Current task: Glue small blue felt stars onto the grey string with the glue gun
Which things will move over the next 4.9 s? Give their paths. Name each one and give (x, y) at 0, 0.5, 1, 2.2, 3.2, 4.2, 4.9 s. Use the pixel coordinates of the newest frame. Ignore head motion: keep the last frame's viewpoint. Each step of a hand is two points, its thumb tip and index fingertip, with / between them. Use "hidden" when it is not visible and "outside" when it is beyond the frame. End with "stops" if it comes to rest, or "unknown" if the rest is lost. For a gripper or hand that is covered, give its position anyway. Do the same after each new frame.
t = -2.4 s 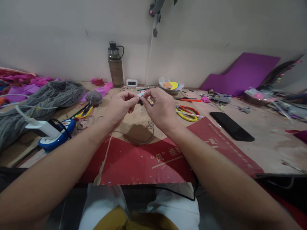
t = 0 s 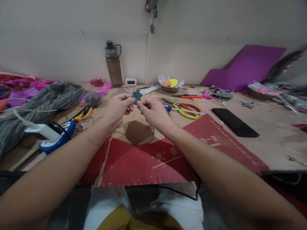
small blue and grey felt star: (137, 96) (132, 91) (122, 86) (117, 88) (122, 87) (121, 87) (129, 88)
blue hot glue gun: (167, 109) (167, 109) (159, 106) (156, 85) (147, 90) (153, 88) (150, 104)
left hand: (136, 100)/(135, 102) (131, 95)/(132, 98) (122, 90)/(122, 90) (118, 92)/(118, 92) (122, 91)/(123, 92) (121, 90)/(121, 91) (131, 93)/(126, 94)
right hand: (138, 104)/(141, 109) (151, 105)/(153, 112) (160, 112)/(161, 111) (151, 95)/(153, 89) (145, 102)/(142, 92) (149, 98)/(150, 91) (146, 95)/(150, 97)

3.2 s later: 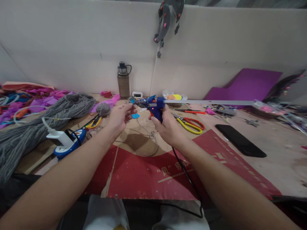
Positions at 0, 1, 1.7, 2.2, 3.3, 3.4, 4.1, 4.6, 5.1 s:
small blue and grey felt star: (132, 101) (132, 101) (140, 103) (146, 105) (148, 107) (150, 108) (145, 113) (144, 110) (146, 110)
blue hot glue gun: (155, 106) (161, 105) (173, 121) stops
left hand: (132, 104)/(133, 106) (131, 104)/(131, 105) (141, 107)/(136, 108) (146, 110)/(142, 110) (149, 112)/(148, 112) (149, 113)/(149, 112) (146, 116)/(144, 119) (147, 114)/(145, 114) (150, 113)/(146, 116)
right hand: (153, 116)/(151, 106) (157, 113)/(158, 106) (154, 110)/(158, 111) (146, 113)/(151, 108) (148, 110)/(152, 111) (150, 110)/(153, 112) (146, 119)/(151, 113) (148, 113)/(150, 115) (150, 114)/(152, 115)

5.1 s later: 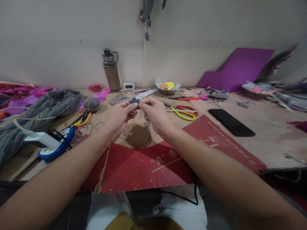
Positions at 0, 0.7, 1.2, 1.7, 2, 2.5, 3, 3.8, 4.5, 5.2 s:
small blue and grey felt star: (135, 101) (138, 113) (134, 108) (130, 104) (128, 104) (126, 101) (124, 98) stops
grey string: (148, 136) (147, 136) (148, 136) (146, 143) (143, 146) (147, 136) stops
blue hot glue gun: (161, 110) (161, 110) (161, 110) (161, 110) (161, 110) (156, 110) (154, 105) (146, 90) stops
left hand: (140, 104)/(136, 107) (139, 114)/(137, 116) (135, 108)/(133, 110) (132, 104)/(130, 105) (130, 102)/(128, 103) (126, 98)/(126, 100) (123, 96)/(124, 98) stops
right hand: (139, 105)/(142, 106) (141, 114)/(142, 115) (139, 108)/(141, 111) (136, 113)/(136, 117) (134, 120)/(131, 124) (156, 112)/(161, 112) unknown

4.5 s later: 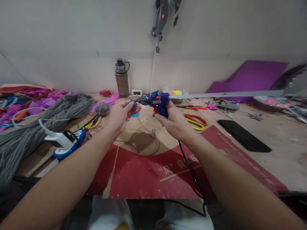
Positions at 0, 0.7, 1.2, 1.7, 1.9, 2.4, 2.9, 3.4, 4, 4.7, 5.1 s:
small blue and grey felt star: (134, 104) (134, 103) (134, 103) (134, 103) (133, 103) (134, 103) (133, 103) (134, 103) (134, 103) (135, 103) (140, 104)
blue hot glue gun: (159, 102) (160, 102) (159, 102) (160, 102) (161, 102) (160, 102) (161, 101) (161, 101) (161, 102) (167, 104) (167, 119)
left hand: (134, 102)/(136, 104) (133, 101)/(136, 103) (133, 101)/(136, 102) (133, 101)/(136, 103) (132, 101)/(134, 103) (133, 101)/(135, 103) (132, 101)/(135, 103) (133, 101)/(136, 103) (132, 101)/(135, 103) (134, 101)/(134, 103) (141, 104)/(139, 105)
right hand: (155, 114)/(153, 103) (156, 113)/(153, 101) (155, 114)/(152, 102) (155, 114)/(153, 103) (156, 114)/(153, 102) (155, 113)/(152, 102) (156, 113)/(153, 101) (156, 113)/(153, 100) (155, 113)/(152, 101) (161, 111)/(164, 109) (162, 111)/(167, 116)

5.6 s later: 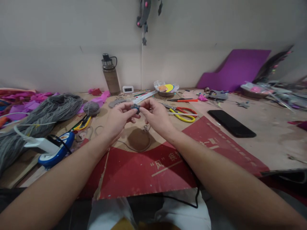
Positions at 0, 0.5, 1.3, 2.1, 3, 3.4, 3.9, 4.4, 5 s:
small blue and grey felt star: (136, 109) (138, 111) (135, 109) (141, 109) (140, 109) (147, 104) (145, 104) (145, 105) (143, 107)
left hand: (139, 109)/(137, 106) (140, 110)/(135, 107) (135, 109)/(134, 109) (141, 113)/(140, 108) (131, 111)/(132, 111) (123, 103)/(121, 114) (116, 107)/(113, 110) (130, 104)/(127, 104) (128, 105)/(124, 105)
right hand: (140, 108)/(141, 108) (142, 108)/(142, 110) (136, 110)/(139, 110) (143, 107)/(147, 110) (141, 108)/(146, 110) (147, 102)/(153, 105) (146, 103)/(151, 107) (145, 102)/(151, 106) (142, 104)/(149, 108)

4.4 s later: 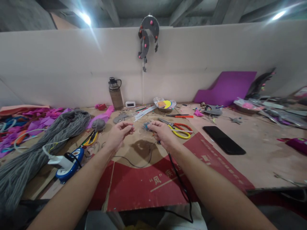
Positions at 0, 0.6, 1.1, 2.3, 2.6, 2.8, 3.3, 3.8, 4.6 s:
small blue and grey felt star: (146, 127) (144, 129) (140, 134) (121, 119) (120, 118) (116, 116) (123, 120) (125, 122) (126, 123)
grey string: (149, 157) (148, 158) (147, 155) (136, 156) (142, 149) (143, 150) stops
blue hot glue gun: (157, 136) (157, 136) (157, 136) (157, 136) (157, 136) (156, 133) (154, 118) (140, 124) (139, 126)
left hand: (134, 126)/(132, 125) (133, 128)/(129, 127) (141, 134)/(140, 134) (121, 120)/(119, 120) (119, 118)/(117, 118) (116, 117)/(114, 117) (122, 121)/(119, 122) (124, 122)/(122, 124) (127, 123)/(124, 125)
right hand: (146, 125)/(151, 127) (144, 127)/(150, 129) (141, 134)/(144, 135) (140, 144)/(142, 151) (159, 127)/(165, 131) (157, 135)/(162, 135) (157, 124)/(157, 121) (144, 130)/(142, 124) (143, 131)/(142, 121)

